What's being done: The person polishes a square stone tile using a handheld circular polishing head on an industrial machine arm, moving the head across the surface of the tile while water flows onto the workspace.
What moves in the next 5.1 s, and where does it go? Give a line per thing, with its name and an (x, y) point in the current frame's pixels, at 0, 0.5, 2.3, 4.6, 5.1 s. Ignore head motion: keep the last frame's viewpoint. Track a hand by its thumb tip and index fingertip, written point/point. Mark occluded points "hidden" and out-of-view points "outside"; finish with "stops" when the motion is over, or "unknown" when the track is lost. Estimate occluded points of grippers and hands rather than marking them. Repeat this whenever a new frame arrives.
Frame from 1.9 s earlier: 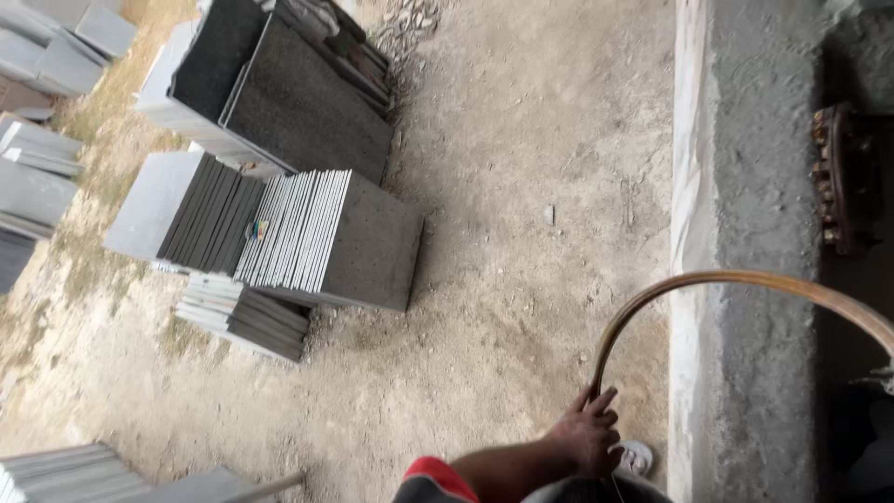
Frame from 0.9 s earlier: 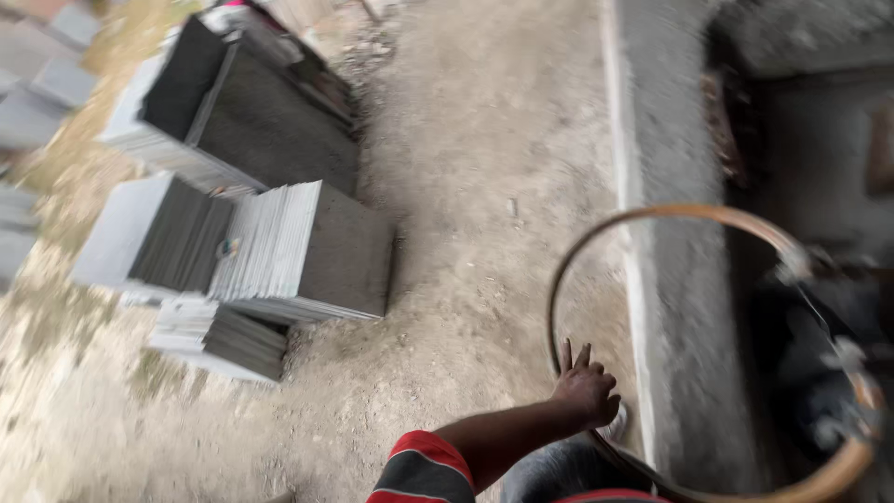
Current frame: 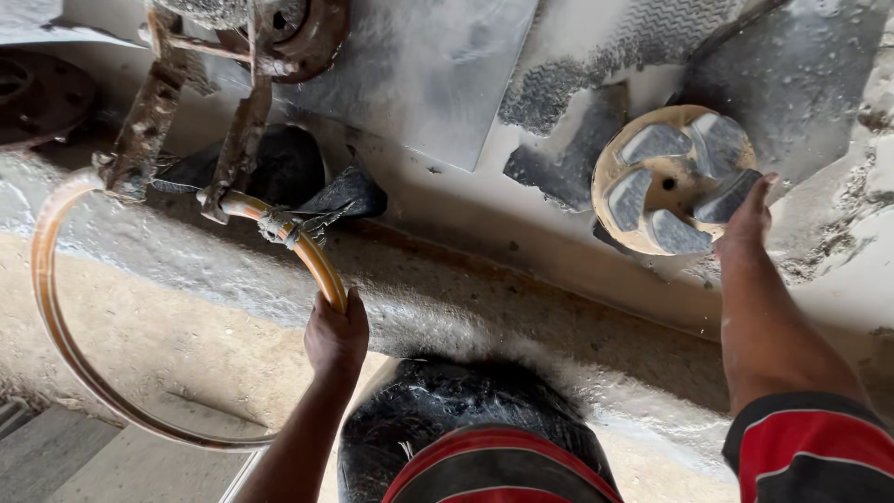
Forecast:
polishing machine arm with orange ring handle: (168, 196) (155, 190) (74, 239) (171, 409) (171, 409)
yellow-rimmed polishing disc with grey abrasive segments: (673, 182) (596, 134) (261, 145) stops
left hand: (353, 289)/(337, 300) (341, 287)/(324, 294) (318, 329)/(312, 337) unknown
right hand: (771, 171)/(746, 189) (620, 139)/(668, 124) (404, 363)/(410, 358) outside outside

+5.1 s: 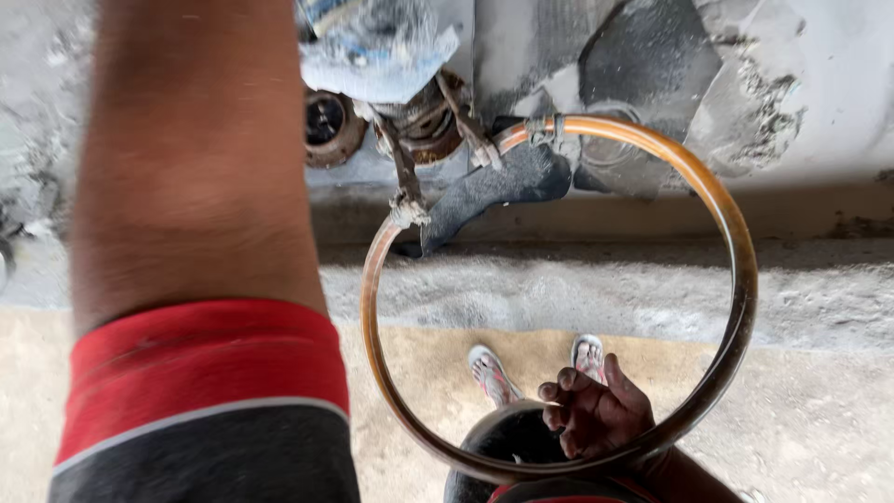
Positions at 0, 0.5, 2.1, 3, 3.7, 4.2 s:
polishing machine arm with orange ring handle: (447, 175) (447, 175) (413, 174) (510, 118) (610, 62) (581, 63)
yellow-rimmed polishing disc with grey abrasive segments: (423, 126) (423, 126) (372, 128) (434, 79) (490, 33) (473, 29)
rusty brown polishing disc with black hub: (327, 126) (327, 126) (327, 126) (327, 126) (345, 125) (363, 154)
right hand: (612, 353)/(568, 385) (772, 276)/(750, 279) (671, 216)/(672, 207) (755, 172)/(747, 169) (782, 148)/(773, 149) (803, 162)/(795, 162)

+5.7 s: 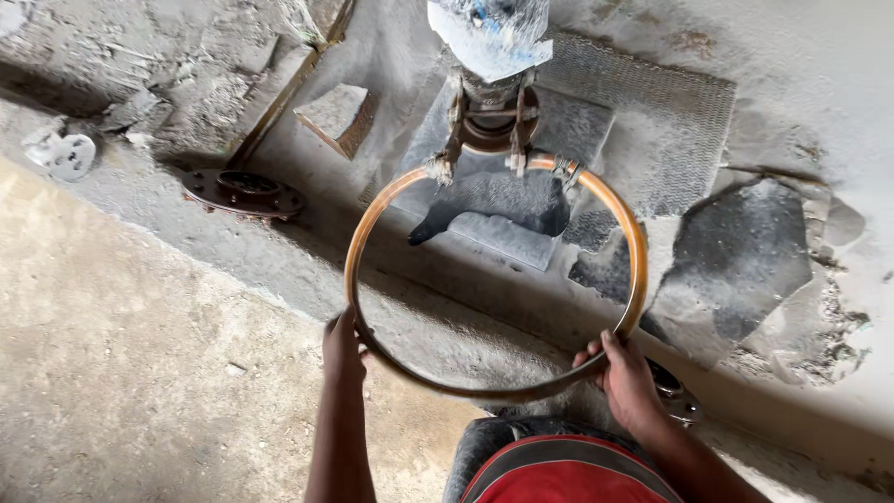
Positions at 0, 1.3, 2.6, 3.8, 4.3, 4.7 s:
polishing machine arm with orange ring handle: (479, 168) (481, 173) (472, 171) (452, 185) (441, 182) (440, 176)
yellow-rimmed polishing disc with grey abrasive segments: (496, 119) (494, 114) (483, 115) (493, 138) (497, 139) (499, 134)
left hand: (349, 308)/(361, 317) (370, 291)/(364, 305) (350, 265)/(334, 275) (307, 294)/(289, 291) (279, 279)/(260, 281) (277, 269)/(255, 273)
right hand: (607, 334)/(600, 339) (609, 209)/(612, 198) (590, 214)/(593, 223) (544, 252)/(549, 267) (526, 260)/(528, 268) (522, 251)/(528, 262)

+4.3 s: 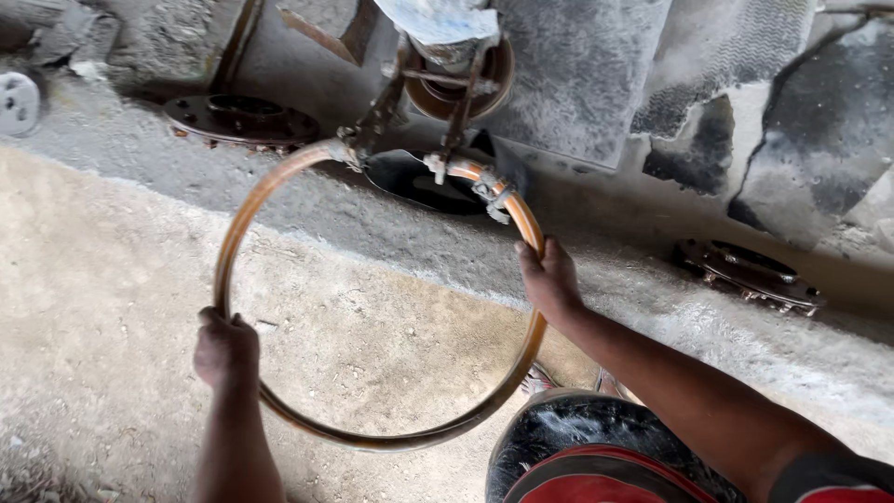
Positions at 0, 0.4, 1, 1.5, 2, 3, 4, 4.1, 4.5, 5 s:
polishing machine arm with orange ring handle: (395, 158) (391, 152) (393, 149) (412, 156) (410, 162) (409, 170) (467, 169) (467, 168) (497, 162) (554, 157)
yellow-rimmed polishing disc with grey abrasive segments: (458, 81) (459, 74) (446, 70) (439, 74) (435, 79) (465, 97) (517, 86) (517, 85) (540, 75) (580, 75)
left hand: (235, 315)/(215, 320) (227, 307)/(205, 315) (241, 309)/(230, 319) (289, 331)/(281, 336) (281, 335)/(280, 341) (248, 307)/(231, 316) (314, 323)/(309, 331) (317, 323)/(311, 332) (372, 330)/(337, 329) (439, 350)/(435, 348)
right hand: (520, 248)/(524, 255) (512, 240)/(523, 250) (525, 230)/(535, 242) (553, 220)/(564, 231) (552, 227)/(561, 239) (520, 258)/(534, 225) (594, 244)/(606, 212) (596, 244)/(607, 212) (632, 222)/(644, 192) (708, 205)/(713, 165)

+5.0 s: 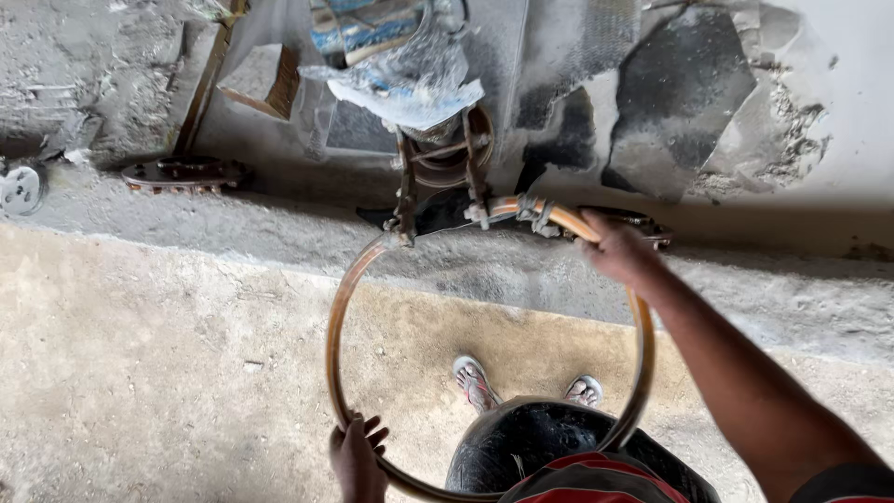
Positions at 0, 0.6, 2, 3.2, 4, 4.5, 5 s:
polishing machine arm with orange ring handle: (439, 221) (470, 213) (460, 208) (334, 200) (313, 202) (309, 199) (313, 194)
yellow-rimmed polishing disc with grey abrasive segments: (447, 148) (458, 142) (420, 151) (330, 133) (338, 119) (334, 117) (328, 112)
left hand: (357, 417)/(358, 413) (410, 413)/(413, 416) (371, 366)/(366, 358) (221, 307)/(194, 287) (184, 313)/(178, 312) (179, 312)/(171, 310) (191, 312)/(179, 310)
right hand: (578, 247)/(578, 210) (617, 221)/(630, 198) (673, 242)/(665, 246) (495, 275)/(500, 289) (460, 293)/(478, 261) (457, 296)/(476, 259) (465, 286)/(481, 252)

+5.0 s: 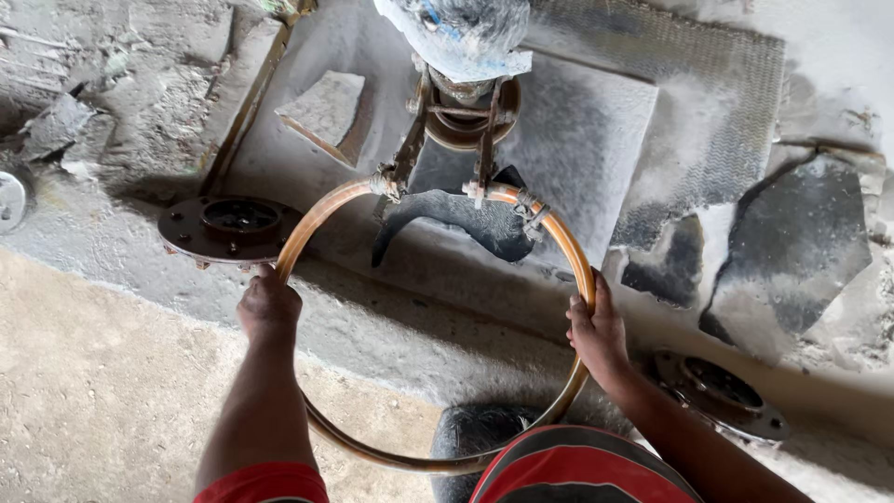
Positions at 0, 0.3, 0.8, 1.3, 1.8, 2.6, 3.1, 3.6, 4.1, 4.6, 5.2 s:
polishing machine arm with orange ring handle: (433, 187) (433, 182) (427, 175) (414, 161) (415, 154) (426, 135) (448, 132) (473, 134) (507, 138) (565, 128) (614, 128)
yellow-rimmed polishing disc with grey abrasive segments: (469, 112) (466, 108) (464, 96) (461, 81) (459, 77) (461, 58) (467, 56) (474, 56) (490, 67) (537, 63) (580, 67)
left hand: (280, 285)/(268, 281) (281, 282)/(272, 275) (276, 274)/(266, 269) (264, 263)/(250, 257) (258, 257)/(243, 249) (275, 247)/(260, 238) (301, 243)/(289, 241) (344, 246)/(330, 247) (389, 264)/(380, 262) (461, 263)/(439, 266) (521, 272)/(500, 271)
right hand: (574, 300)/(592, 269) (577, 295)/(599, 263) (576, 289)/(585, 269) (564, 280)/(581, 250) (565, 275)/(579, 248) (585, 250)/(593, 228) (609, 242)/(620, 223) (643, 286)/(668, 260) (701, 265)/(698, 268) (774, 243)/(771, 248) (829, 223)/(823, 228)

